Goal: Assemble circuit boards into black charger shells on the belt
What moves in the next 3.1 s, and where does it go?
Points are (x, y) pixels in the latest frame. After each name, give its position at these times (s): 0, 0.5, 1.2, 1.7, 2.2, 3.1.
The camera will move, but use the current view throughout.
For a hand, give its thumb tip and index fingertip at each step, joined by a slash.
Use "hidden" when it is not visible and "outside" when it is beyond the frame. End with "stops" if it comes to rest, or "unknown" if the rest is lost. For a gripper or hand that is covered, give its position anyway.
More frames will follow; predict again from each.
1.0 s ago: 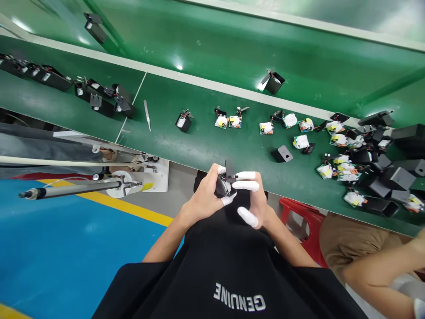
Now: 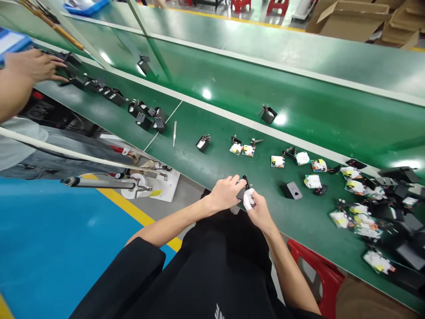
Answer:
black charger shell with board and plug cap: (244, 191) (243, 189) (244, 188) (214, 167) (212, 169) (212, 169)
metal tweezers: (175, 133) (175, 133) (175, 133) (175, 133) (178, 128) (185, 144)
left hand: (234, 195)/(242, 187) (233, 192)/(242, 184) (236, 191)/(245, 185) (224, 172)/(213, 161) (177, 133)/(179, 128) (181, 148)/(184, 147)
right hand: (243, 197)/(248, 203) (241, 198)/(242, 200) (240, 200)/(242, 199) (242, 196)/(242, 194) (245, 196)/(247, 195) (242, 193)/(243, 193)

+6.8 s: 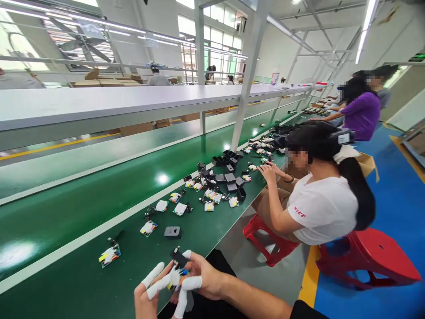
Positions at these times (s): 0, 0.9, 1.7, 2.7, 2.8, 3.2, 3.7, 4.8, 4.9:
black charger shell: (173, 232) (174, 233) (166, 244) (169, 294) (164, 316) outside outside outside outside
white-coated circuit board with plug cap: (175, 277) (212, 227) (209, 229) (172, 273) (165, 290) (165, 307) (189, 270) (180, 292) (181, 293)
left hand: (181, 290)/(172, 271) (182, 235)/(169, 229) (176, 249)/(164, 234) (170, 279)/(165, 289) (159, 293)/(161, 298) (155, 318)/(168, 299) outside/(152, 303) (184, 302)/(164, 296) (184, 305)/(164, 297)
right hand: (182, 295)/(173, 265) (211, 218)/(210, 224) (208, 222)/(205, 229) (171, 278)/(181, 264) (168, 284)/(171, 274) (164, 316)/(152, 300) (184, 284)/(180, 256) (179, 293)/(174, 280) (180, 296)/(174, 281)

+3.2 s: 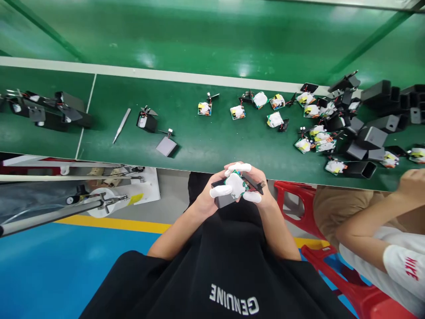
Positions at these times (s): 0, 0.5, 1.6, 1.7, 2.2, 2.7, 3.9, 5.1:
black charger shell: (223, 195) (226, 184) (227, 187) (228, 188) (231, 187) (227, 181) (236, 185) (241, 182)
white-coated circuit board with plug cap: (236, 184) (262, 180) (245, 184) (246, 185) (259, 184) (266, 187) (242, 191) (238, 182)
left hand: (234, 188)/(238, 180) (237, 201)/(231, 174) (253, 199)/(242, 179) (253, 201)/(242, 180) (253, 199)/(243, 174) (241, 182)/(223, 173) (253, 205)/(227, 175) (260, 189)/(234, 175)
right hand: (242, 196)/(230, 171) (268, 193)/(267, 165) (249, 187)/(251, 176) (249, 189)/(250, 176) (252, 202)/(268, 176) (262, 206)/(278, 176) (234, 203)/(252, 185) (233, 189)/(250, 178)

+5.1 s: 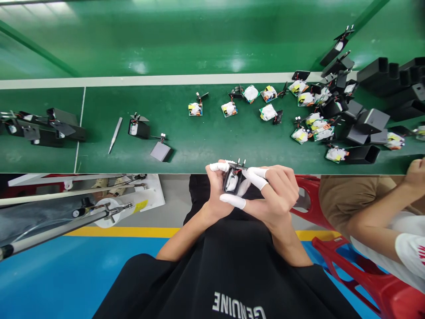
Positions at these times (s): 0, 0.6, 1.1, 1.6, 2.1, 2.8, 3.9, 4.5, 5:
black charger shell: (232, 181) (231, 173) (241, 169) (238, 166) (222, 169) (210, 168) (206, 186) (215, 190) (218, 192)
white-coated circuit board with plug cap: (232, 181) (233, 171) hidden hidden hidden (228, 162) (227, 205) (227, 203) (223, 196)
left hand: (255, 186)/(228, 174) (239, 183)/(229, 166) (227, 175)/(228, 162) (230, 174)/(228, 161) (231, 181)/(221, 162) (215, 169)/(211, 155) (194, 151)/(211, 169) (211, 154)/(218, 175) (212, 156)/(221, 175)
right hand: (228, 188)/(243, 176) (229, 204)/(230, 177) (244, 176)/(253, 159) (248, 166)/(244, 162) (233, 182)/(237, 165) (226, 165)/(235, 156) (221, 233)/(236, 185) (224, 220)/(234, 188) (217, 212)/(225, 188)

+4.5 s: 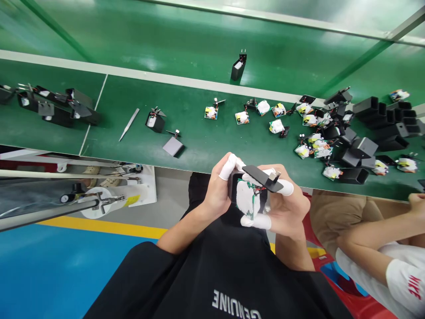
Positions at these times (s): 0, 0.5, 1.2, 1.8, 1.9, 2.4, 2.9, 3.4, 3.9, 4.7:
black charger shell: (234, 186) (237, 188) (240, 188) (241, 187) (241, 186) (237, 182) (237, 170) (238, 159) (240, 162) (241, 174)
white-coated circuit board with plug cap: (248, 198) (242, 192) (242, 190) (241, 188) (241, 187) (240, 181) (242, 163) hidden hidden hidden
left hand: (237, 153)/(237, 174) (238, 154)/(238, 174) (241, 155)/(239, 173) (243, 154)/(238, 174) (242, 152)/(241, 172) (236, 150)/(240, 168) (226, 155)/(240, 156) (225, 163)/(225, 150) (232, 166)/(230, 153) (237, 177)/(230, 162)
right hand: (240, 214)/(262, 183) (233, 207)/(248, 184) (235, 204)/(248, 180) (232, 201)/(242, 177) (232, 199)/(244, 177) (237, 200)/(238, 196) (236, 184)/(248, 169) (248, 157)/(243, 154) (249, 159)/(245, 157) (254, 173)/(249, 179)

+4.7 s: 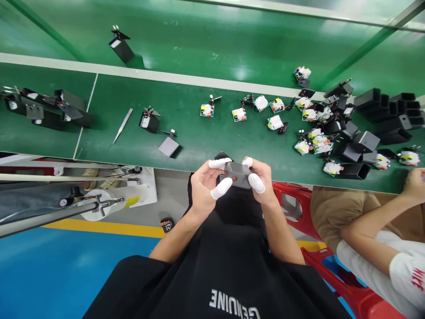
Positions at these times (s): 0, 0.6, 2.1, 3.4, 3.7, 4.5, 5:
black charger shell: (238, 175) (232, 191) (232, 210) (233, 157) (218, 170) (208, 156) (211, 159)
left hand: (234, 178)/(227, 162) (229, 212)/(224, 183) (233, 238)/(218, 211) (228, 174)/(218, 157) (233, 187)/(211, 158) (219, 166)/(207, 147) (221, 161)/(211, 156)
right hand: (251, 173)/(247, 179) (232, 212)/(238, 186) (238, 220)/(236, 202) (243, 161)/(240, 158) (224, 177)/(229, 170) (211, 153)/(207, 148) (211, 153)/(209, 148)

